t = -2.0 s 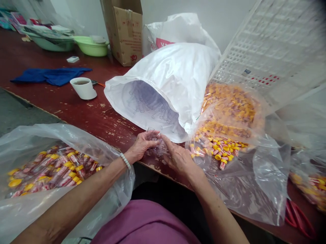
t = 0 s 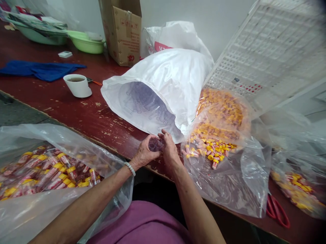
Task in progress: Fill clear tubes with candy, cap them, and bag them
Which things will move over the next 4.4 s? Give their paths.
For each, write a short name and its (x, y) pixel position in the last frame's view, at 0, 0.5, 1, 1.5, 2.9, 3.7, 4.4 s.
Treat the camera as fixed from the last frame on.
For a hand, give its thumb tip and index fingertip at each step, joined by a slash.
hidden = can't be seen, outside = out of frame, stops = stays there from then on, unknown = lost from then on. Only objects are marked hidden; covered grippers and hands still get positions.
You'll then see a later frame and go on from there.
bunch of clear plastic tubes: (156, 144) (155, 146) (165, 153) (177, 162) (174, 159) (183, 160) (165, 139)
pink candy with yellow cap: hidden hidden hidden (194, 161) (183, 162) (176, 148) (171, 138)
left hand: (162, 152)/(160, 140) (163, 153)/(161, 143) (172, 161)/(169, 149) (185, 174)/(183, 160) (181, 170)/(179, 157) (193, 165)/(187, 159) (175, 142)/(167, 134)
right hand: (165, 134)/(162, 130) (165, 141)/(163, 134) (215, 160)/(216, 159) (194, 163)/(193, 159) (217, 157)/(213, 154) (197, 163)/(191, 152) (154, 194)/(150, 186)

